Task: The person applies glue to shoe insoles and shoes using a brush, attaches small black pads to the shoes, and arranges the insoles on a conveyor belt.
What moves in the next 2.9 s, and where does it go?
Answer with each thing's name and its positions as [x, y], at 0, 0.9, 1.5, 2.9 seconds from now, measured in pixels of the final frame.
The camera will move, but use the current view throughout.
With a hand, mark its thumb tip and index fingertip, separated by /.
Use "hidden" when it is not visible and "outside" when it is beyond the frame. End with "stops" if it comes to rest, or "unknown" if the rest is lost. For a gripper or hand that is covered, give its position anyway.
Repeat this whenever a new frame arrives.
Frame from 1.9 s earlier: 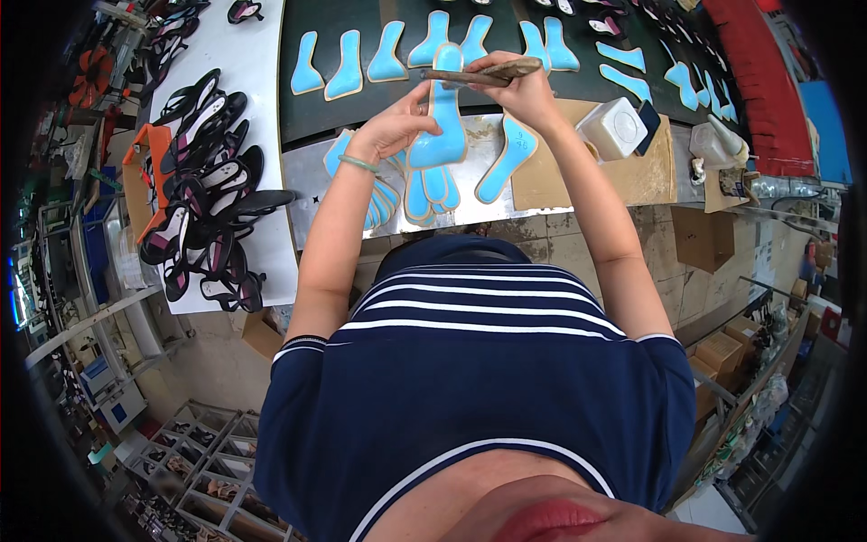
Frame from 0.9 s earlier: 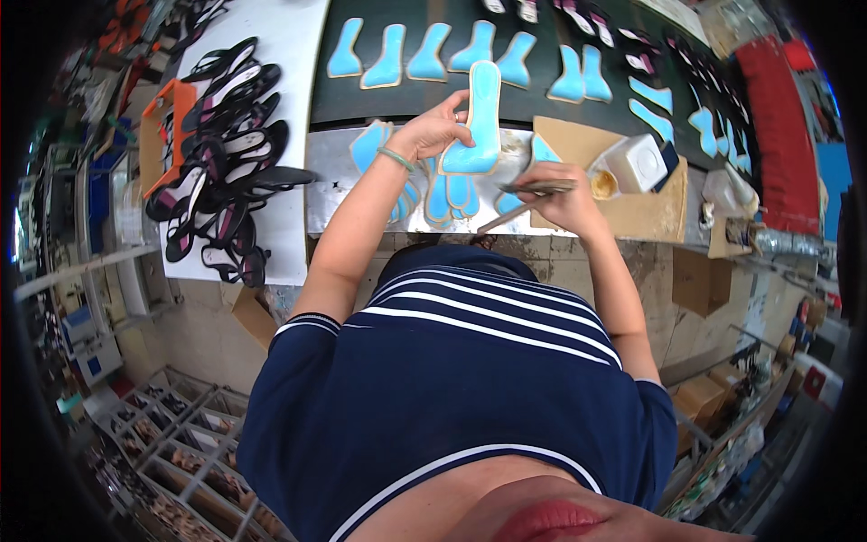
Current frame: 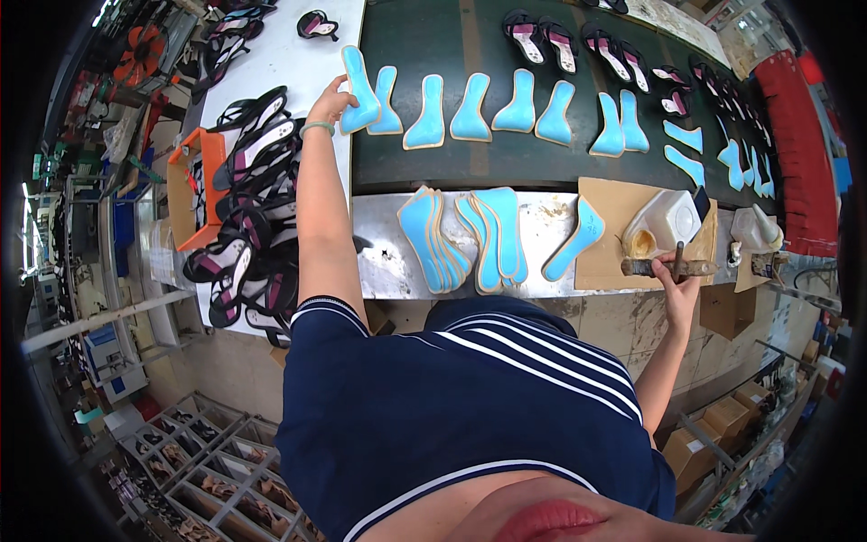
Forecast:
light blue insole: [359, 92] [389, 86] [380, 64] [400, 71]
short wide glue brush: [667, 267] [656, 250] [659, 260] [683, 230]
long thin glue brush: [677, 263] [661, 249] [666, 257] [691, 253]
left hand: [357, 104]/[350, 76] [381, 98]/[389, 77] [372, 74]/[376, 50] [422, 122]/[421, 120]
right hand: [656, 262]/[662, 259] [641, 246]/[648, 249] [648, 255]/[655, 258] [681, 252]/[696, 246]

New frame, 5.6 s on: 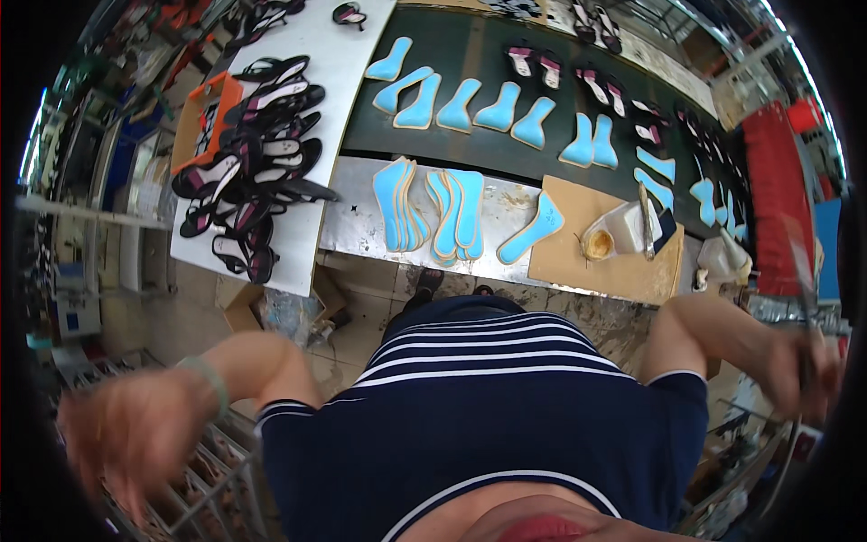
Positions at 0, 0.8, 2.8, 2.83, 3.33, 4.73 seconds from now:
long thin glue brush: [810, 325] [654, 275] [649, 278] [644, 278] [636, 271] [554, 171]
black sandal with white and purple footbed: hidden hidden [336, 67] [347, 69] [469, 95] [515, 120]
right hand: [830, 363]/[828, 373] [691, 276]/[656, 259] [640, 263]/[637, 263] [637, 263]/[633, 263] [642, 272]/[635, 261] [548, 142]/[552, 135]

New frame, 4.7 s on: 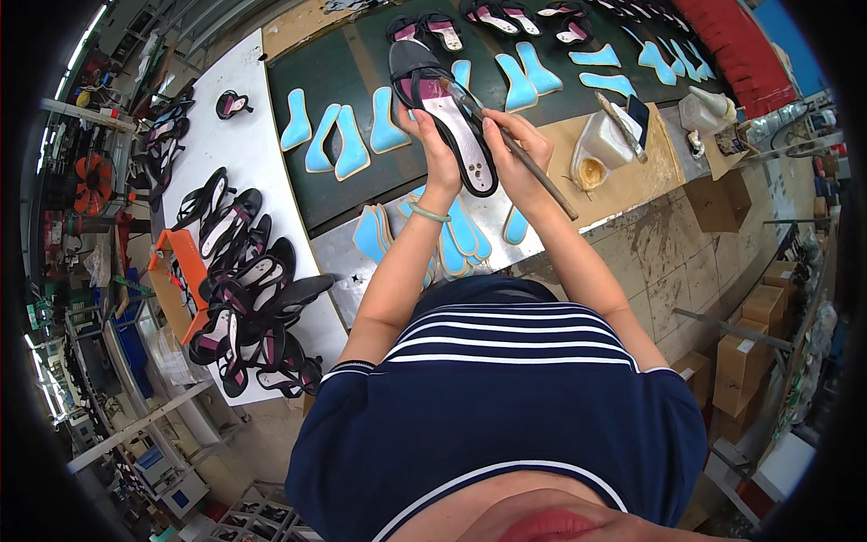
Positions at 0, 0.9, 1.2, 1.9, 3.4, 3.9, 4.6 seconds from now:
long thin glue brush: [512, 146] [512, 128] [507, 130] [534, 81] [491, 173] [479, 172] [482, 184]
black sandal with white and purple footbed: [444, 117] [440, 116] [443, 116] [448, 126] [422, 110] [408, 108] [392, 111]
left hand: [411, 114]/[417, 91] [402, 109]/[427, 89] [406, 110]/[428, 91] [410, 114]/[432, 92] [388, 120]/[401, 86] [383, 134]/[401, 101] [383, 144]/[364, 107]
right hand: [490, 121]/[489, 111] [483, 110]/[480, 102] [475, 109]/[471, 101] [492, 81]/[484, 75] [461, 131]/[464, 119] [445, 139]/[456, 126] [444, 137]/[451, 140]

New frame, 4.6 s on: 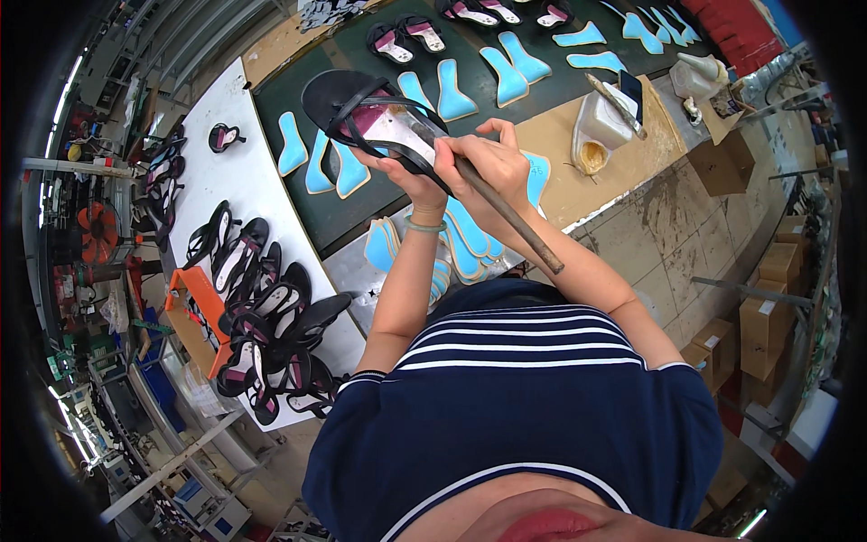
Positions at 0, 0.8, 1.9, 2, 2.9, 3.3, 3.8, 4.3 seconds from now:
long thin glue brush: [484, 190] [512, 209] [551, 217] [567, 196] [647, 170] [628, 198] [559, 147] [559, 110]
black sandal with white and purple footbed: [382, 127] [378, 135] [373, 134] [374, 136] [388, 148] [398, 140] [457, 132] [455, 136]
left hand: [379, 163]/[354, 127] [370, 173]/[341, 134] [352, 170]/[332, 129] [349, 167]/[334, 128] [343, 153]/[384, 131] [352, 151]/[383, 124] [403, 131]/[440, 103] [401, 130]/[436, 103]
right hand: [439, 148]/[446, 149] [474, 178]/[481, 181] [523, 197]/[526, 206] [549, 177]/[545, 190] [630, 163]/[624, 161] [629, 190]/[621, 191] [534, 134]/[523, 126] [531, 104]/[519, 105]

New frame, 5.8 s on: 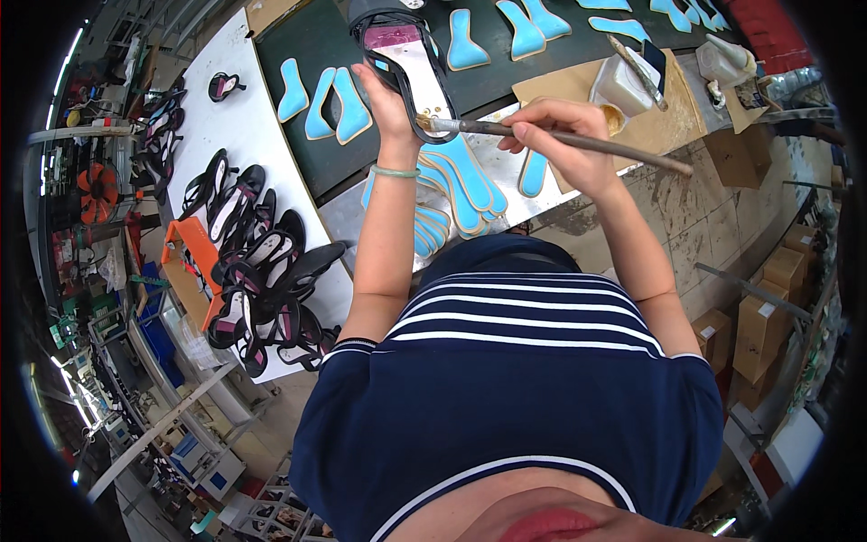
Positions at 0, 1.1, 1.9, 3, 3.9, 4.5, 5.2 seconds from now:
long thin glue brush: [553, 138] [498, 84] [569, 96] outside hidden hidden [587, 109]
black sandal with white and purple footbed: [406, 65] [483, 126] [448, 103] [297, 159] [259, 168] [257, 167] [313, 133]
handful of small black and grey pads: hidden hidden hidden hidden outside outside [577, 130]
left hand: [352, 67]/[390, 38] [454, 52]/[499, 76] [393, 75]/[450, 64] [273, 180]/[289, 148] [241, 204]/[248, 183] [240, 204]/[247, 177] [273, 158]/[294, 122]
right hand: [519, 128]/[508, 125] [500, 98]/[478, 101] [520, 90]/[513, 84] outside outside outside [571, 143]/[583, 134]

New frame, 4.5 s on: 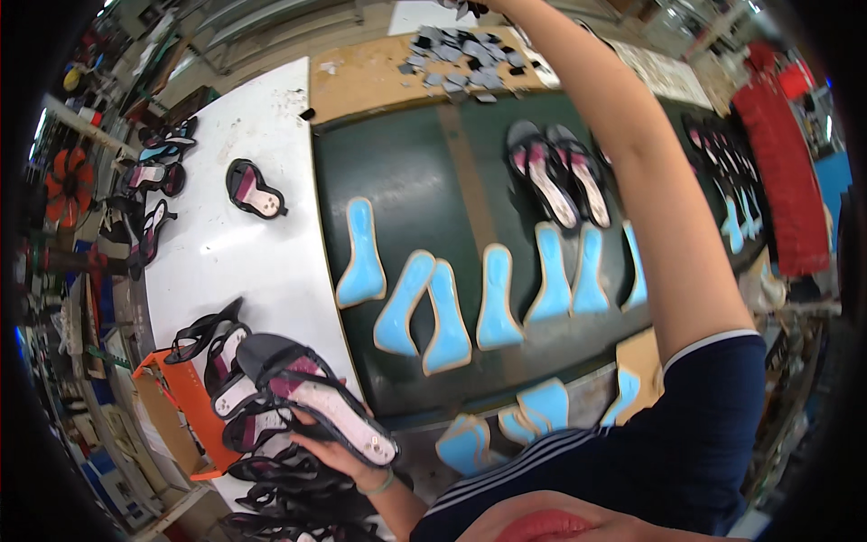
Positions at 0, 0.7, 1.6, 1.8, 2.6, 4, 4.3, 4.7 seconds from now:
long thin glue brush: hidden [659, 363] [685, 392] [705, 413] [663, 411] [693, 416] [735, 443] [701, 405]
black sandal with white and purple footbed: [320, 400] [447, 428] [540, 405] [600, 391] [634, 390] [471, 175] stops
black sandal with white and purple footbed: [255, 190] [255, 190] [255, 190] [255, 190] [255, 190] [255, 190] [221, 181] [257, 213]
handful of small black and grey pads: [463, 7] [649, 390] [627, 408] stops
small grey square pad: hidden hidden [638, 365] [630, 355] [560, 359] [484, 212] stops
left hand: [290, 437]/[292, 391] [386, 449]/[421, 406] [502, 418]/[533, 380] [574, 401]/[607, 369] [613, 419]/[632, 368] [330, 203]/[337, 205] [248, 183]/[252, 178] [258, 242]/[265, 212]
right hand: outside [636, 392]/[646, 381] [672, 395]/[665, 400] [674, 425]/[675, 412] [626, 439]/[628, 436] [669, 408]/[664, 418] [746, 424]/[728, 412] [694, 391]/[690, 390]

